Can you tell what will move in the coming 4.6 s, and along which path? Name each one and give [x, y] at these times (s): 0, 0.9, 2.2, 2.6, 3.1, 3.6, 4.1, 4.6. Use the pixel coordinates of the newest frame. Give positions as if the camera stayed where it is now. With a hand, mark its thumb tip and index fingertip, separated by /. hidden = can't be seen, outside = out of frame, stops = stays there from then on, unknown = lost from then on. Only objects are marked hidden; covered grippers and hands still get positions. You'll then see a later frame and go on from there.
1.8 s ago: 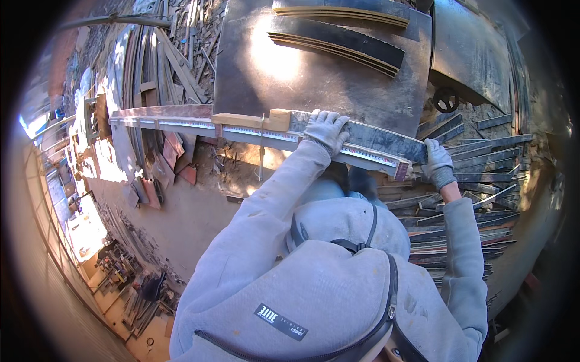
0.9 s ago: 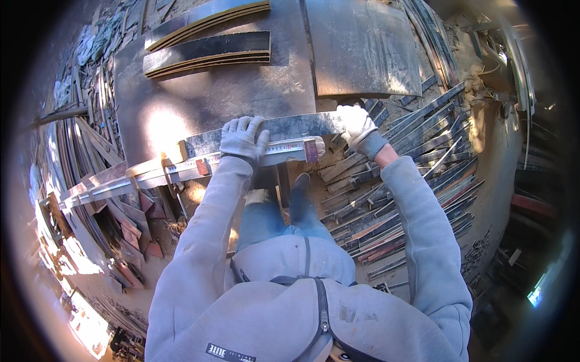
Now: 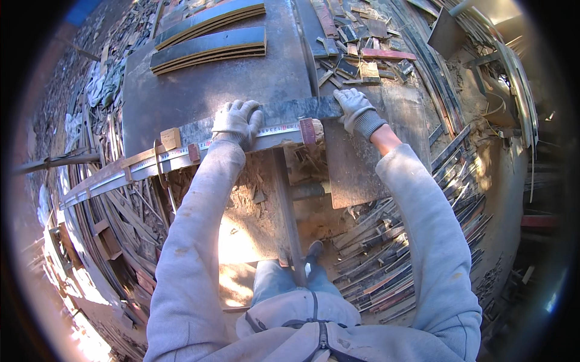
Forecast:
mottled grey plywood strips: [263, 116] [213, 157] [343, 269] [359, 253] [384, 190] [386, 71] [388, 7] [390, 59]
sliding metal saw table with fence: [220, 77] [214, 95] [232, 204] [232, 204] [232, 204] [226, 209] [227, 217] [236, 235]
left hand: [258, 114]/[254, 104] [242, 152]/[236, 136] [360, 270]/[343, 253] [373, 239]/[370, 235] [364, 220]/[340, 206] [271, 281]/[266, 271] [275, 287]/[274, 274] [312, 277]/[300, 259]
right hand: [342, 120]/[336, 93] [360, 299]/[368, 284] [354, 326]/[371, 297] [350, 325]/[371, 295] [385, 259]/[407, 245] [398, 126]/[410, 112] [391, 49]/[397, 56] [390, 109]/[391, 108]

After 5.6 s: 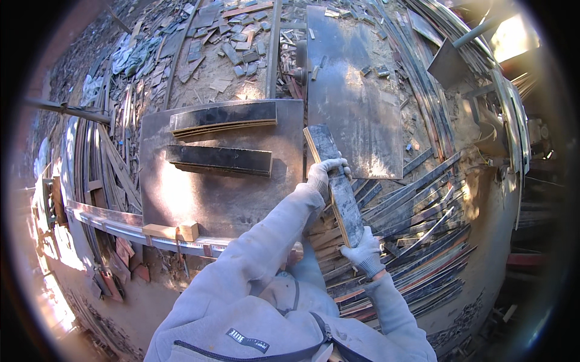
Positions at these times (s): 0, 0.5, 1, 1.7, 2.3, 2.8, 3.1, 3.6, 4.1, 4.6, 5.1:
mottled grey plywood strips: [337, 186] [340, 163] [339, 157] [336, 144] [335, 140] [344, 172] [340, 164] [339, 147] [340, 143] [337, 137] [270, 212]
sliding metal saw table with fence: [222, 176] [223, 181] [222, 195] stops
left hand: [339, 158]/[339, 155] [279, 251]/[277, 248] [331, 136]/[327, 146] [328, 121]/[323, 130] [324, 115]/[320, 124] [324, 138]/[341, 147] [333, 135]/[333, 147] [331, 122]/[329, 134] [329, 117]/[329, 130] [328, 111]/[328, 123] [264, 205]/[265, 206]
right hand: [343, 246]/[361, 233] [351, 214]/[367, 204] [352, 206]/[367, 195] [345, 195]/[366, 182] [343, 189]/[363, 177] [368, 225]/[343, 222] [350, 214]/[366, 196] [350, 200]/[367, 190] [352, 195]/[370, 183] [347, 189]/[365, 178] [316, 254]/[325, 223]

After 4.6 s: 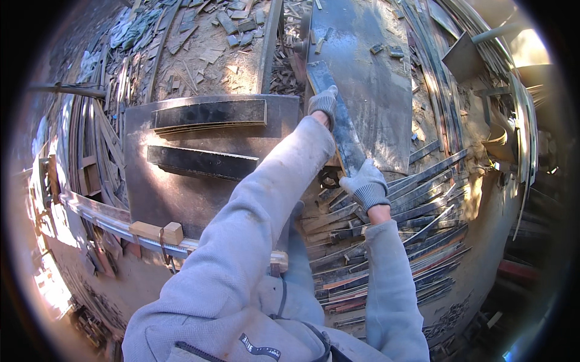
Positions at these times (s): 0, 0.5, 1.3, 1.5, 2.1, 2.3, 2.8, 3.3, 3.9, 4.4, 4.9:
mottled grey plywood strips: [339, 119] [250, 203] [159, 193] stops
black plywood strips: [203, 162] [203, 162] [211, 184] [278, 190] [323, 186] [333, 169] [337, 128] [338, 122] [348, 153] [339, 143] [340, 129]
left hand: [331, 89]/[331, 102] [250, 192]/[252, 191] [186, 168]/[193, 169] [291, 191]/[286, 177] [329, 159]/[337, 161] [331, 135]/[335, 140] [329, 109]/[325, 121] [330, 101]/[325, 112] [319, 104]/[349, 121] [332, 113]/[332, 129] [332, 99]/[330, 112]
right hand: [346, 181]/[367, 169] [304, 250]/[316, 217] [258, 232]/[269, 205] [296, 260]/[311, 228] [317, 255]/[343, 235] [332, 236]/[355, 221] [348, 186]/[368, 173] [349, 179]/[370, 165] [361, 215]/[344, 201] [343, 207]/[372, 183] [350, 190]/[375, 173]

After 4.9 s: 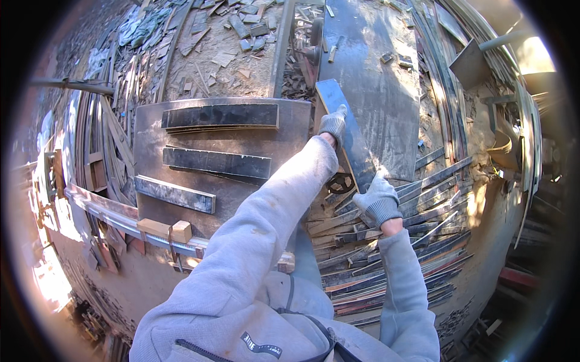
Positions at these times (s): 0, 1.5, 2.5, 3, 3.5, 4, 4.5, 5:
black plywood strips: [349, 136] [173, 196] [163, 181] stops
black plywood strips: [217, 163] [217, 163] [299, 203] [328, 202] [328, 208] [324, 205] [346, 177] [345, 141]
left hand: [342, 106]/[340, 118] [185, 187]/[177, 189] [314, 209]/[306, 189] [347, 206]/[343, 183] [340, 181]/[335, 168] [327, 158]/[329, 154] [344, 142]/[341, 147] [336, 110]/[335, 118]
right hand: [357, 195]/[381, 179] [213, 209]/[212, 178] [312, 263]/[324, 236] [323, 268]/[339, 241] [329, 279]/[340, 251] [324, 257]/[325, 245] [346, 238]/[365, 226] [354, 199]/[373, 189]

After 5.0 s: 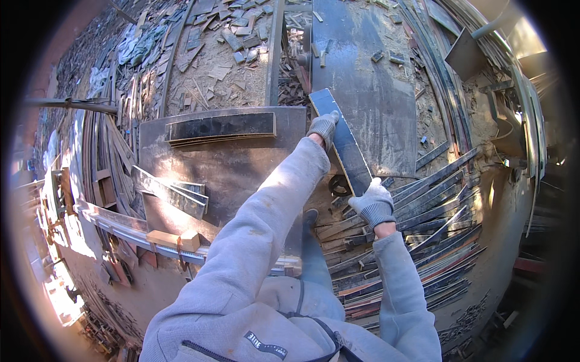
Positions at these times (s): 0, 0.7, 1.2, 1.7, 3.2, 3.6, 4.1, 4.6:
mottled grey plywood strips: [170, 188] [170, 188] [170, 188] [170, 188] [170, 188] [170, 188] [170, 188] [173, 172]
black plywood strips: [169, 192] [169, 192] [169, 192] [169, 192] [169, 192] [169, 192] [169, 192] [170, 179]
black plywood strips: [343, 142] [345, 131] [349, 170] [345, 149] [333, 166] [168, 197] [163, 187] [167, 186]
left hand: [333, 112]/[333, 121] [333, 99]/[331, 108] [327, 125]/[346, 132] [338, 122]/[339, 131] [328, 142]/[319, 152] [184, 182]/[174, 202] [160, 180]/[162, 178] [159, 187]/[165, 183]
right hand: [355, 199]/[375, 187] [353, 187]/[374, 173] [362, 228]/[344, 221] [356, 208]/[374, 192] [345, 228]/[362, 211] [223, 222]/[223, 205] [184, 201]/[188, 175] [201, 193]/[201, 176]

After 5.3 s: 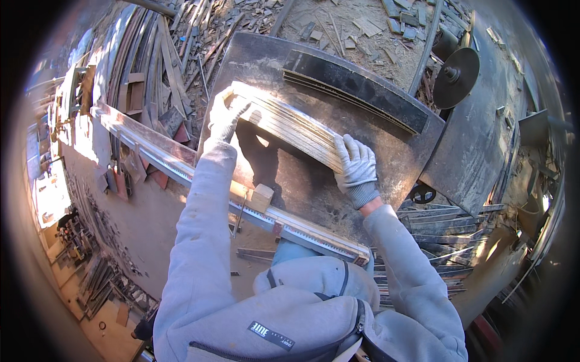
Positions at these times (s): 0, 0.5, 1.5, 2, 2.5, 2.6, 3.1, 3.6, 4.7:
mottled grey plywood strips: [292, 119] [311, 125] [284, 123] stops
black plywood strips: [288, 128] [307, 135] [284, 123] stops
black plywood strips: [285, 136] [304, 142] [283, 123] stops
black plywood strips: [358, 89] [358, 89] [349, 85] [414, 186] [449, 232] [449, 234] [447, 230] [443, 189] [451, 151]
left hand: [251, 105]/[230, 86] [280, 128]/[296, 101] [292, 124]/[283, 87] [436, 181]/[432, 178] [464, 260]/[468, 246] [466, 262]/[469, 247] [466, 236]/[461, 230] [449, 167]/[437, 168] [454, 127]/[438, 128]
right hand: [340, 167]/[337, 139] [342, 170]/[368, 138] [387, 121]/[402, 92] [388, 250]/[410, 226] [397, 268]/[425, 255] [397, 268]/[425, 254] [401, 276]/[416, 260] [426, 238]/[443, 233] [444, 201]/[459, 196]

